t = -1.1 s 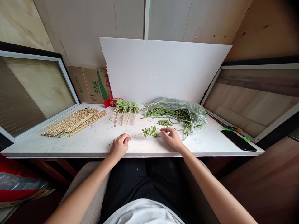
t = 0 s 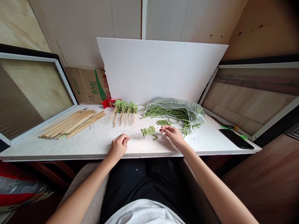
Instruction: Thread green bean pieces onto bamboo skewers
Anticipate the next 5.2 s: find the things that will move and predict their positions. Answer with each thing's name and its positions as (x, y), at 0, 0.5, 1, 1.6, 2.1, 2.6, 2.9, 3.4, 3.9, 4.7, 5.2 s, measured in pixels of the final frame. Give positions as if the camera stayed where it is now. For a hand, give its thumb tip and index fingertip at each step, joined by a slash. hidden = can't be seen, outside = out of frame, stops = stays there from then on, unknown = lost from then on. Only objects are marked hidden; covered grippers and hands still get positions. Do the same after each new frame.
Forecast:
green bean piece: (161, 129) (160, 129) (160, 129) (160, 130) (160, 130) (159, 130) (160, 129) (159, 130) (156, 132) hidden hidden
green bean piece: hidden hidden hidden hidden hidden hidden hidden hidden hidden (156, 135) (161, 128)
right hand: (163, 128)/(161, 130) (162, 129)/(160, 130) (162, 129)/(160, 131) (162, 130)/(160, 132) (161, 130)/(160, 132) (161, 130)/(159, 132) (161, 129)/(160, 132) (160, 130)/(159, 133) (157, 131)/(157, 133) (153, 135)/(154, 136) (162, 127)/(161, 127)

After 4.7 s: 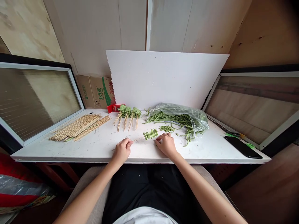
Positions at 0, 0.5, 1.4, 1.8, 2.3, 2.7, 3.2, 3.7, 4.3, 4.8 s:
green bean piece: (158, 141) (164, 133) (163, 134) (162, 134) (162, 134) (162, 134) (162, 134) (162, 135) (161, 135) (160, 138)
right hand: (156, 140)/(157, 142) (165, 133)/(164, 133) (164, 135)/(162, 135) (164, 135)/(162, 135) (164, 135)/(162, 136) (164, 136)/(162, 136) (163, 136)/(162, 137) (164, 136)/(162, 137) (163, 136)/(162, 138) (161, 138)/(161, 140)

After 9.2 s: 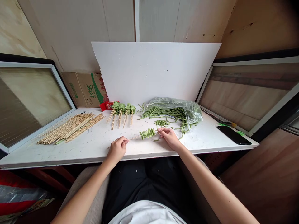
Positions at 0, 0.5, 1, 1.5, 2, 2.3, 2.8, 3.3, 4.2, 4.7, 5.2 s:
green bean piece: (156, 140) (156, 140) (156, 140) (155, 140) (158, 130) (158, 130) stops
right hand: (158, 130)/(157, 132) (158, 130)/(157, 132) (156, 131)/(156, 133) (155, 139)/(156, 138) (159, 131)/(158, 131) (160, 129)/(158, 131) (160, 130)/(158, 132) stops

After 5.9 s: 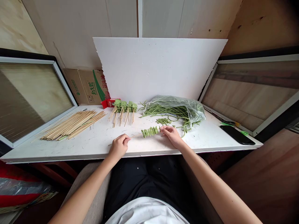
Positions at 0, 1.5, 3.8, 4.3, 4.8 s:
bamboo skewer with green bean pieces: (141, 134) (142, 133) (118, 107) stops
left hand: (129, 138)/(129, 142) (129, 138)/(130, 140) (120, 113)/(119, 112) (122, 112)/(119, 110) (123, 110)/(122, 110)
right hand: (161, 128)/(160, 130) (168, 121)/(164, 126) (199, 116)/(199, 108) (199, 112)/(200, 114) (200, 111)/(198, 111)

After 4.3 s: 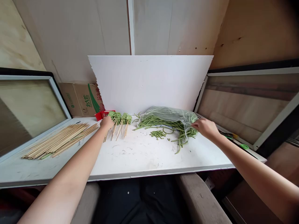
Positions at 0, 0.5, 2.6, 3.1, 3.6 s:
clear plastic bag of long green beans: (170, 119) (170, 120) hidden hidden (162, 122)
left hand: (114, 124)/(111, 123) (116, 123)/(114, 122) (125, 150)/(124, 156) stops

